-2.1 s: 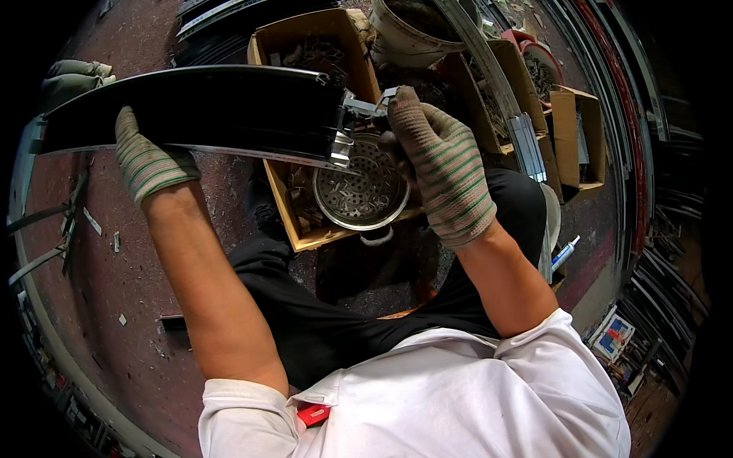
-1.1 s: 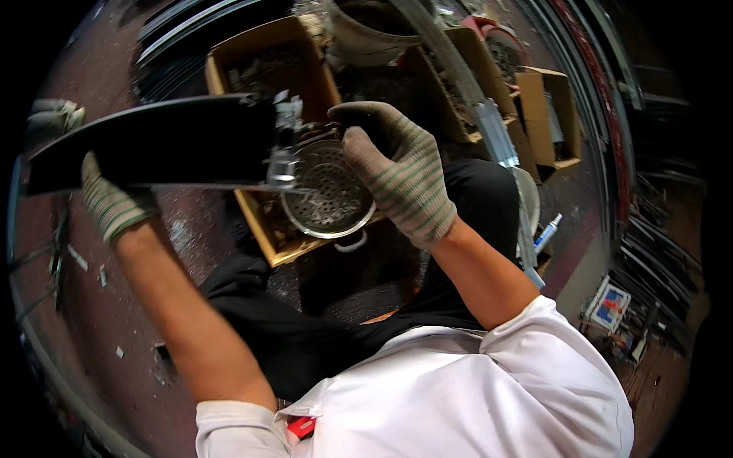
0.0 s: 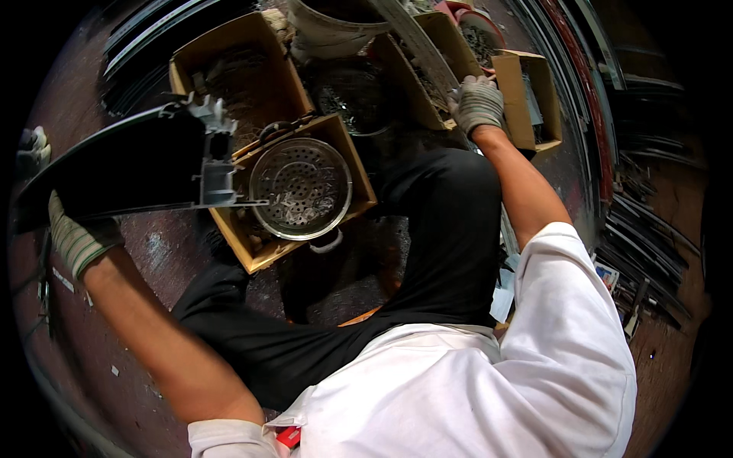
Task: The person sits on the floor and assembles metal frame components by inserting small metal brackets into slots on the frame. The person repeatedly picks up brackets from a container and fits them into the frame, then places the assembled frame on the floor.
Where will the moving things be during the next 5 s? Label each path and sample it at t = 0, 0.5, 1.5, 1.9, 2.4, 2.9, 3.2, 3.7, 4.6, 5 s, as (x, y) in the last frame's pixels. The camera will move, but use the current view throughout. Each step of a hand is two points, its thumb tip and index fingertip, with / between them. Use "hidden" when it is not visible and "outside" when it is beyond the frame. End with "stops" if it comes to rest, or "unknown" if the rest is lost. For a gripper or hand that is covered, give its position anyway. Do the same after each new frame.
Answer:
black aluminium frame profile: (124, 169) (120, 162) (110, 171) (113, 170) (109, 168) (106, 175) (92, 188) (90, 196) (95, 205) (92, 204)
silver corner bracket: (212, 117) (244, 90) (237, 92) (227, 95) (213, 86) (205, 98) (191, 113) (191, 114) (190, 115) (182, 116)
silver corner bracket: hidden (368, 68) (220, 171) (202, 175) (216, 135) (199, 141) (176, 160) (177, 164) (188, 182) (174, 187)
left hand: (56, 191)/(68, 177) (54, 190)/(64, 180) (44, 208)/(55, 195) (45, 209)/(55, 194) (45, 215)/(55, 201) (44, 224)/(52, 218) (45, 240)/(51, 233) (43, 244)/(49, 238) (45, 241)/(52, 229) (46, 242)/(54, 230)
right hand: (454, 100)/(469, 86) (389, 77)/(396, 68) (227, 156)/(247, 170) (223, 173)/(237, 191) (238, 208)/(221, 174) (290, 188)/(299, 174) (303, 216)/(309, 190) (289, 213)/(288, 198) (307, 203)/(303, 194) (313, 203)/(310, 196)

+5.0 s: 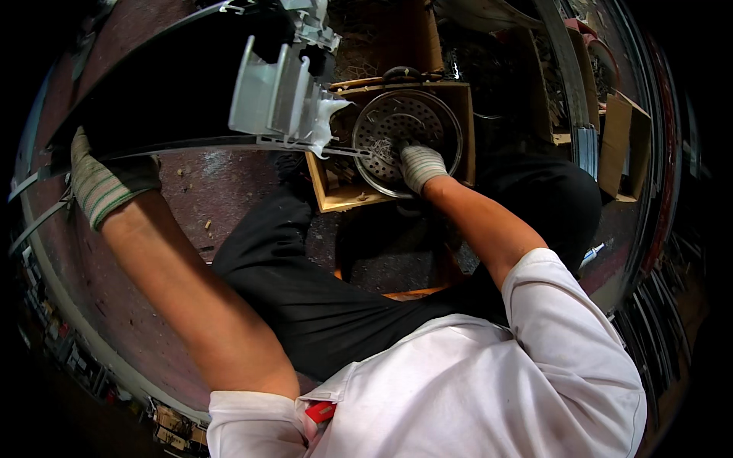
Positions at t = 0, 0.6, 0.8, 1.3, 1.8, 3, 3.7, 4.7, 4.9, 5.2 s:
black aluminium frame profile: (160, 92) (149, 81) (148, 79) (161, 80) (144, 103) (151, 93) (153, 96) (147, 94) (152, 97) (157, 96)
silver corner bracket: (312, 23) (310, 26) (314, 23) (315, 10) (262, 21) (286, 30) (291, 35) (276, 37) (285, 46) (295, 43)
silver corner bracket: (275, 97) (253, 86) (254, 81) (276, 75) (237, 110) (254, 118) (256, 127) (244, 132) (255, 141) (263, 142)
small flat slotted metal plate: hidden hidden hidden (408, 105) hidden (381, 104) (385, 86) (395, 61) (402, 44) (390, 48)
left hand: (84, 129)/(99, 115) (84, 127)/(101, 106) (82, 123)/(100, 100) (83, 123)/(97, 111) (84, 130)/(98, 117) (89, 108)/(106, 97) (87, 104)/(107, 91) (85, 110)/(103, 93) (87, 107)/(105, 92) (90, 101)/(109, 89)
right hand: (409, 164)/(407, 156) (414, 162)/(417, 155) (413, 152)/(417, 143) (411, 105)/(413, 102) (423, 76)/(409, 44) (420, 112)/(420, 87) (419, 100)/(422, 77) (434, 82)/(443, 59) (439, 60)/(440, 43) (426, 50)/(420, 49)

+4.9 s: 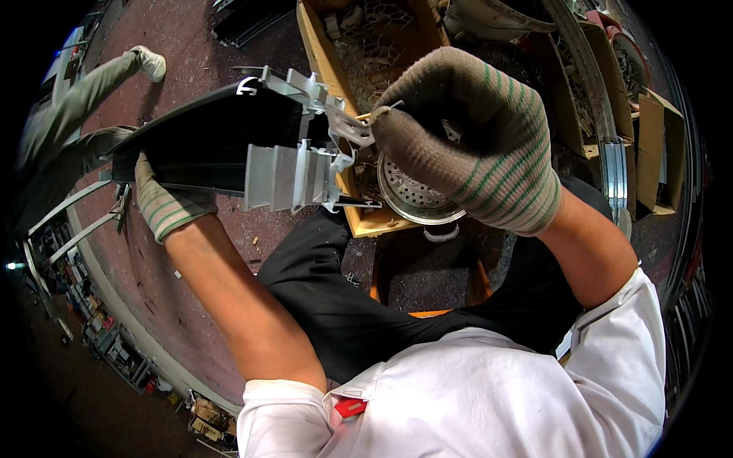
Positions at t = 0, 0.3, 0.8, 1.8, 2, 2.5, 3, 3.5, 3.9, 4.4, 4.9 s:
silver corner bracket: (307, 90) (315, 88) (326, 92) (289, 79) (290, 77) (297, 83) (325, 99) (303, 85) (306, 75) (317, 72) (336, 79)
silver corner bracket: (290, 176) (296, 177) (309, 174) (261, 180) (262, 179) (271, 182) (301, 193) (283, 173) (286, 157) (298, 146) (322, 140)
small flat slotted metal plate: (349, 128) (345, 130) (365, 130) (359, 173) (357, 164) (361, 132) (360, 143) (388, 135) (372, 185) (363, 189) (361, 197)
left hand: (140, 153)/(154, 137) (141, 148)/(157, 135) (146, 142)/(162, 133) (144, 153)/(158, 140) (151, 142)/(163, 133) (146, 154)/(159, 140) (150, 141)/(160, 134) (139, 152)/(153, 141) stops
right hand: (382, 135)/(384, 117) (372, 127)/(375, 121) (386, 116)/(401, 128) (393, 193)/(397, 169) (390, 191)/(395, 168) (405, 154)/(406, 126) (384, 128)/(402, 136) (408, 124)/(417, 126) (402, 179)/(407, 166) (395, 194)/(405, 179) (394, 196)/(399, 186)

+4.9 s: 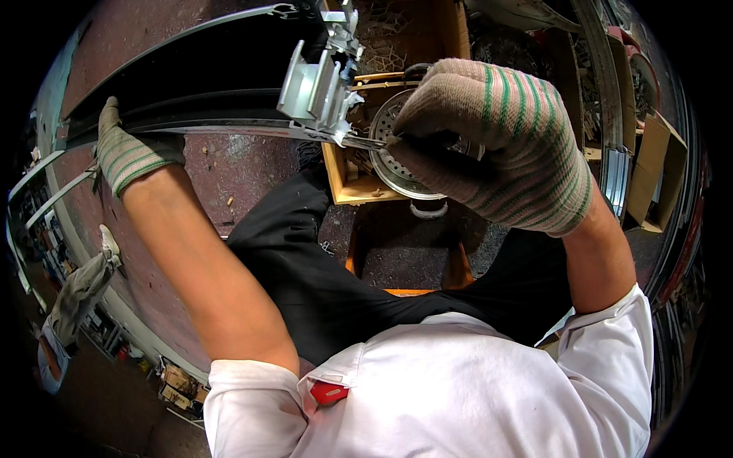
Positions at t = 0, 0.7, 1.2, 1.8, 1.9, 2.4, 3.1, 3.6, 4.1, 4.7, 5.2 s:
black aluminium frame profile: (189, 78) (198, 78) (201, 76) (208, 77) (207, 76) (206, 80) (198, 83) (181, 98) (151, 122) (194, 187) (252, 209)
silver corner bracket: (340, 30) (362, 40) (373, 47) (382, 29) (384, 24) (382, 21) (365, 27) (291, 19) outside (250, 153) (313, 195)
silver corner bracket: (314, 92) (340, 101) (350, 108) (363, 91) (364, 87) (362, 88) (349, 86) (286, 72) (277, 40) (255, 174) (313, 208)
small flat slotted metal plate: (363, 143) (371, 153) (378, 157) (372, 150) (372, 149) (371, 148) (355, 140) hidden hidden hidden hidden
left hand: (115, 97)/(127, 91) (123, 84)/(133, 84) (130, 76)/(139, 79) (124, 83)/(137, 85) (123, 85)/(137, 88) (125, 90)/(139, 90) (121, 95)/(136, 94) (110, 131)/(124, 118) (97, 156)/(109, 132) (159, 199)/(177, 190) (224, 210)/(243, 210)
right hand: (402, 148)/(412, 135) (407, 162)/(415, 146) (406, 163)/(421, 150) (402, 169)/(406, 143) (401, 172)/(403, 145) (397, 162)/(388, 143) (362, 160)/(366, 140) (382, 135)/(378, 106) (398, 130)/(386, 113) (435, 137)/(430, 127) (445, 149)/(442, 141)

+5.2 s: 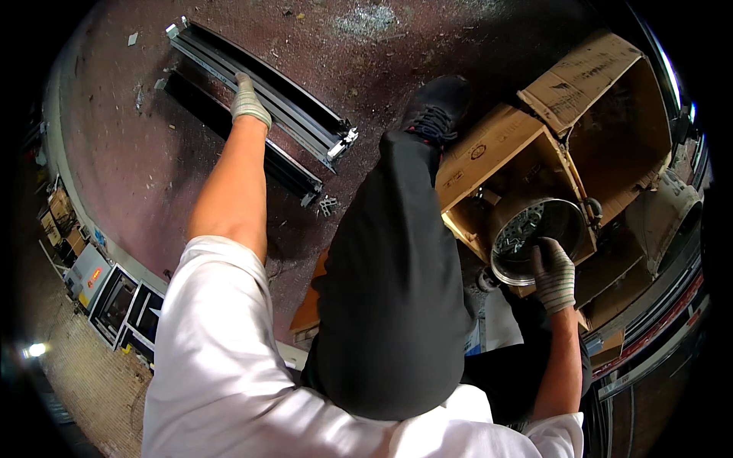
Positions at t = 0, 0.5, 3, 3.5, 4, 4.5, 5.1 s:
black aluminium frame profile: (261, 92) (271, 112) (217, 102) stops
left hand: (239, 72)/(254, 87) (245, 98)/(247, 120) unknown
right hand: (535, 251)/(537, 241) (525, 245)/(530, 238) (504, 345)/(511, 327) (509, 320)/(511, 309) (508, 319)/(509, 306) (504, 311)/(510, 299) (547, 305)/(554, 296)

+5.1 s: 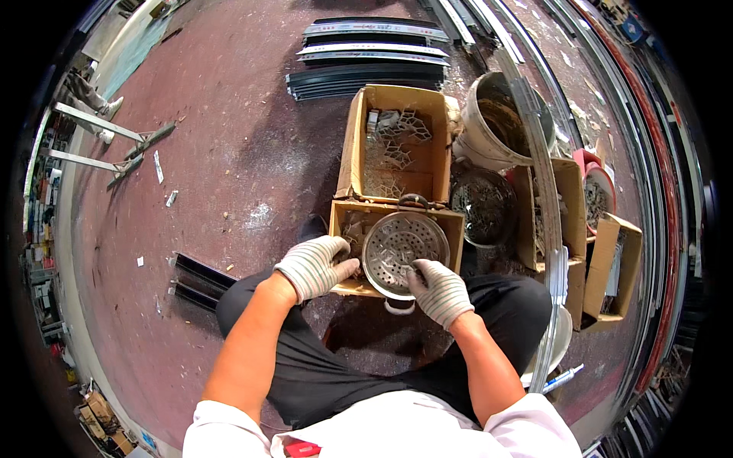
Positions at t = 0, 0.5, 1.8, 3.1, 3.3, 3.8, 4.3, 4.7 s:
stack of black aluminium profiles: (361, 80) (361, 80) (361, 82) (330, 102) (326, 104) (322, 99) (314, 120) (308, 141)
left hand: (355, 263)/(344, 252) (303, 150)/(294, 148) (313, 52)/(321, 68) (297, 100)/(292, 120) (294, 98)/(291, 118) (301, 89)/(294, 109) (281, 124)/(281, 144) (273, 157)/(286, 177)
right hand: (413, 274)/(419, 266) (421, 176)/(423, 174) (338, 80)/(337, 98) (296, 121)/(297, 122) (297, 119)/(297, 121) (299, 105)/(298, 107) (286, 142)/(290, 146) (288, 180)/(302, 183)

